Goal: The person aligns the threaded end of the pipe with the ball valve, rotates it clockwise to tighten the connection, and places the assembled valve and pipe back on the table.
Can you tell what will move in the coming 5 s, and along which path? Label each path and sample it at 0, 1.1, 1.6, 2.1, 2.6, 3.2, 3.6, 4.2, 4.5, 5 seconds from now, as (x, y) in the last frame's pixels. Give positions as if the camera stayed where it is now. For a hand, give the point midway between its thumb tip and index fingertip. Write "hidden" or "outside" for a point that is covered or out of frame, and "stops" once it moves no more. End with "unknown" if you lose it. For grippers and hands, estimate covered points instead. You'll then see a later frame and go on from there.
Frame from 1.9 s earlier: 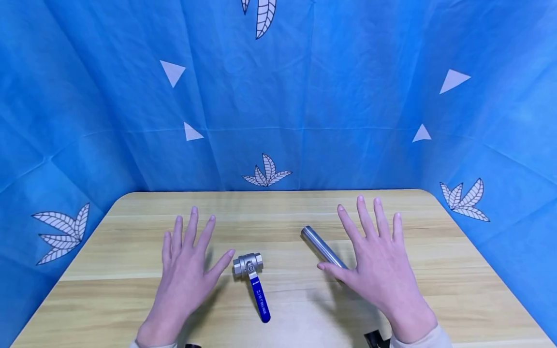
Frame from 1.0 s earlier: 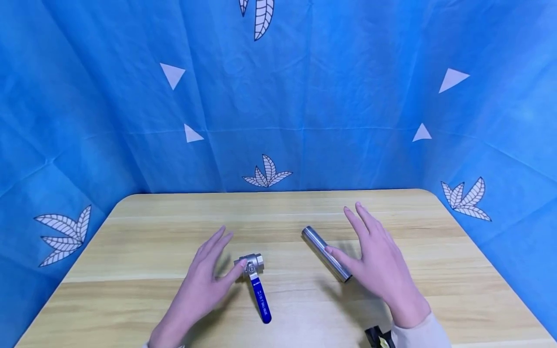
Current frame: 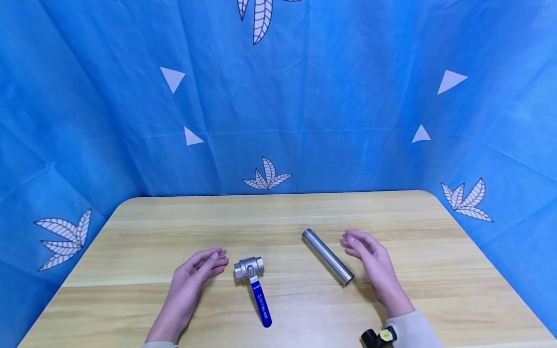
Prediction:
left hand: (216, 250) (243, 274) (244, 269) (242, 270) (242, 272) (241, 271) (242, 271) stops
right hand: (346, 234) (333, 247) (328, 251) (326, 261) (326, 268) (328, 271) (327, 268) stops

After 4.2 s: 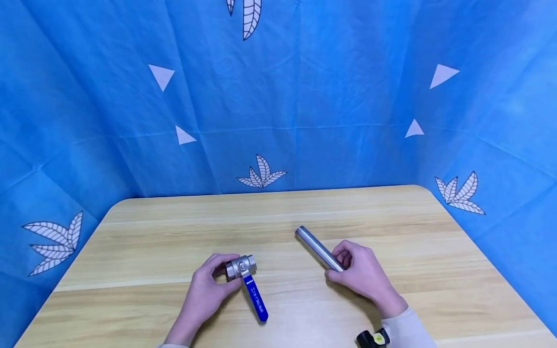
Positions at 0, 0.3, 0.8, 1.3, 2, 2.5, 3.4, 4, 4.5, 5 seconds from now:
threaded steel pipe: (321, 251) (322, 250) (319, 251) (319, 256) (320, 255) (317, 253) (298, 259) stops
right hand: (326, 267) (327, 264) (326, 263) (329, 263) (335, 253) (334, 250) (317, 253) stops

